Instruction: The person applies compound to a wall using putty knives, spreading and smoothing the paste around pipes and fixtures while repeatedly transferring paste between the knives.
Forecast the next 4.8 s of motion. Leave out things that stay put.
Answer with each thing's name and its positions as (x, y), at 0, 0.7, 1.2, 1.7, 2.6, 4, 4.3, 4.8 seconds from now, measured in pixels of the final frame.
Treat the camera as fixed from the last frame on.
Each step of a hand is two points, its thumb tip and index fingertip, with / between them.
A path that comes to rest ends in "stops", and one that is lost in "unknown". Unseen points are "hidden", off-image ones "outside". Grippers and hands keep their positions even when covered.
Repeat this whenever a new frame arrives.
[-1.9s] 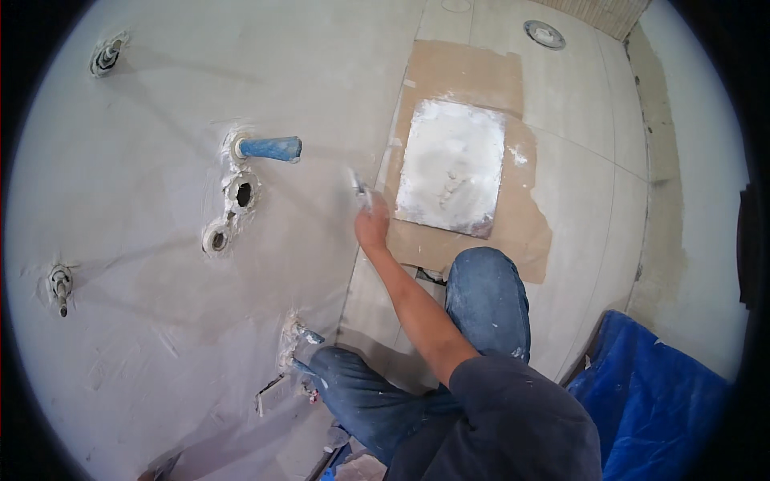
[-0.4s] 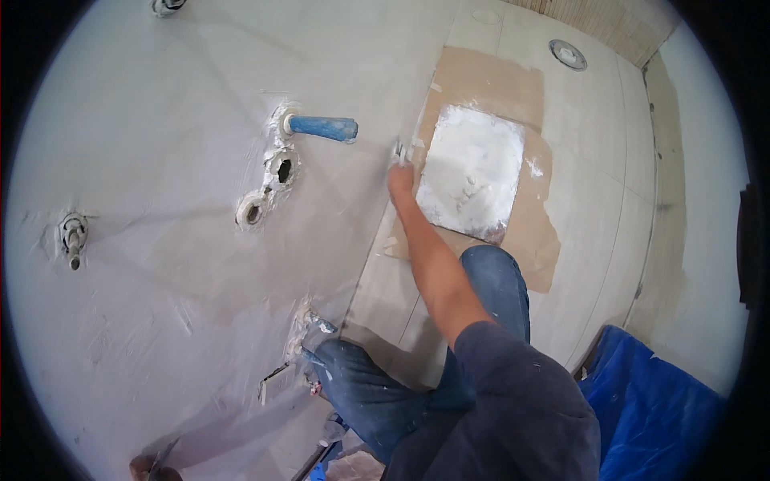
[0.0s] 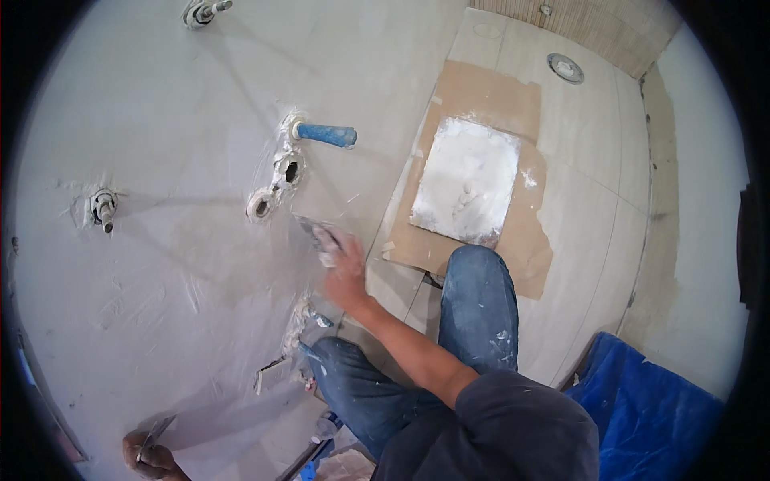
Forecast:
wide metal putty knife coated with white paste: (318, 236) (323, 214) (403, 189) (328, 225) (363, 206) (390, 203) (320, 252) (388, 216)
left hand: (143, 450)/(139, 440) (138, 448)/(143, 437) (132, 453)/(137, 437) (143, 456)/(147, 450) (142, 454)/(133, 455) (135, 448)/(140, 440) (144, 459)/(138, 443) (140, 459)/(140, 448)
right hand: (335, 262)/(323, 230) (334, 241)/(325, 209) (396, 194)/(398, 197) (337, 249)/(341, 223) (364, 220)/(373, 202) (384, 205)/(388, 208) (329, 261)/(337, 241) (384, 215)/(384, 221)

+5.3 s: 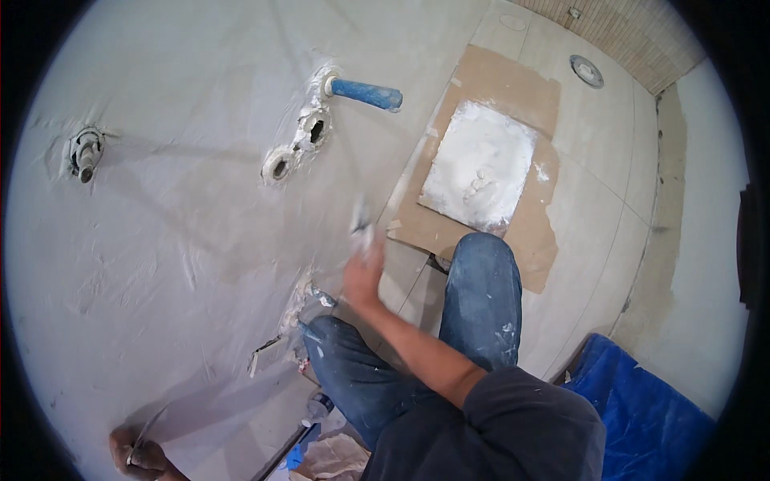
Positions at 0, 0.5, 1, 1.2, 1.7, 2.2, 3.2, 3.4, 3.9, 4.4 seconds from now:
wide metal putty knife coated with white paste: (362, 224) (393, 176) (418, 153) (419, 160) (397, 320) (348, 418) (417, 176) (425, 144) (395, 161) (428, 127)
wide dark metal putty knife: (143, 433) (144, 435) (145, 435) (142, 441) (194, 390) (314, 394) (157, 404) (170, 412) (172, 426) (173, 429)
left hand: (131, 451)/(130, 435) (129, 451)/(130, 434) (122, 441)/(124, 431) (123, 435)/(117, 426) (169, 418)/(158, 398) (293, 399)/(299, 391) (143, 430)/(135, 415) (156, 431)/(155, 423) (157, 447)/(148, 435) (158, 452)/(152, 436)
right hand: (360, 238)/(370, 224) (382, 178)/(386, 180) (416, 167)/(423, 153) (423, 167)/(428, 159) (416, 324)/(407, 299) (383, 419)/(345, 436) (424, 188)/(422, 173) (430, 150)/(428, 136) (400, 181)/(401, 157) (427, 140)/(426, 116)

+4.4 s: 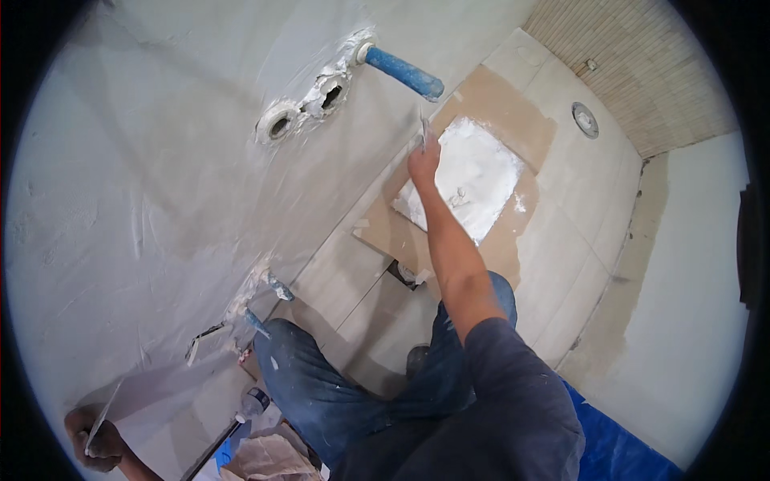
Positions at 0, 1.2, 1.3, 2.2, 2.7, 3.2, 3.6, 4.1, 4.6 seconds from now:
wide metal putty knife coated with white paste: (423, 132) (403, 142) (380, 168) (392, 183) (385, 170) (373, 185) (371, 204) (360, 193) (343, 225)
wide dark metal putty knife: (103, 416) (99, 425) (100, 424) (102, 429) (104, 433) (104, 427) stops
left hand: (89, 443)/(82, 420) (73, 412)/(74, 407) (78, 424)/(78, 410) (82, 436)/(73, 428) (85, 443)/(74, 434) (91, 454)/(77, 438) (97, 454)/(79, 435) (98, 458)/(79, 428) (95, 459)/(81, 428)
right hand: (418, 145)/(425, 121) (398, 161)/(406, 144) (377, 185)/(387, 167) (401, 166)/(399, 168) (396, 164)/(392, 171) (376, 178)/(382, 179) (380, 190)/(384, 198) (371, 190)/(373, 196) (348, 214)/(352, 222)

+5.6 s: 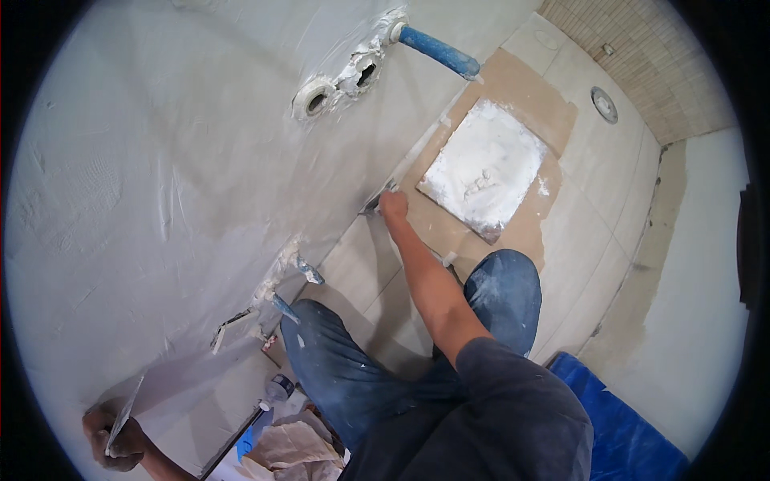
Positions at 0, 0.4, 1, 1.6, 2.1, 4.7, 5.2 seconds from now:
wide metal putty knife coated with white paste: (378, 200) (356, 188) (399, 173) (382, 190) (414, 148) (472, 188) (485, 208)
left hand: (113, 444)/(98, 421) (113, 446)/(97, 424) (99, 411)/(98, 405) (103, 429)/(107, 412) (105, 438)/(100, 412) unknown
right hand: (386, 187)/(390, 193) (352, 193)/(366, 184) (407, 161)/(409, 168) (383, 198)/(396, 188) (425, 137)/(426, 143) (485, 186)/(484, 182) (500, 211)/(490, 209)

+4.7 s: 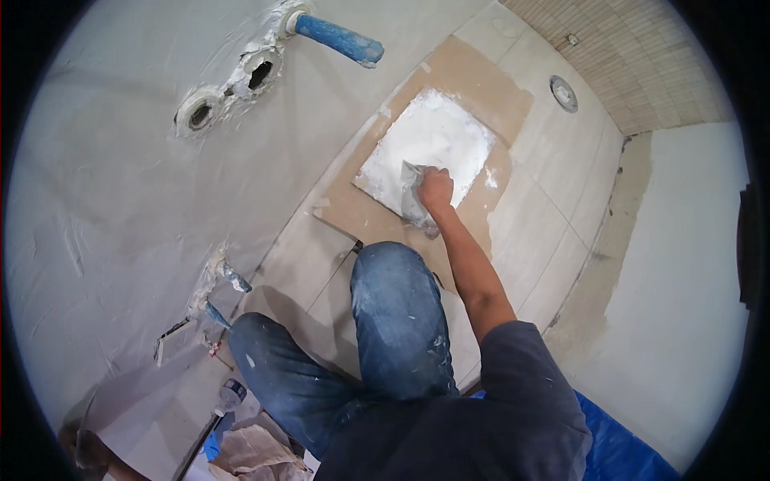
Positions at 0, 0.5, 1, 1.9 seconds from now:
wide metal putty knife coated with white paste: (414, 180) (428, 201) (462, 185) (319, 334)
wide dark metal putty knife: hidden hidden (85, 413) (124, 470)
right hand: (429, 178)/(427, 173) (444, 204)/(434, 201) (471, 187)/(463, 170) (537, 410)/(321, 221)

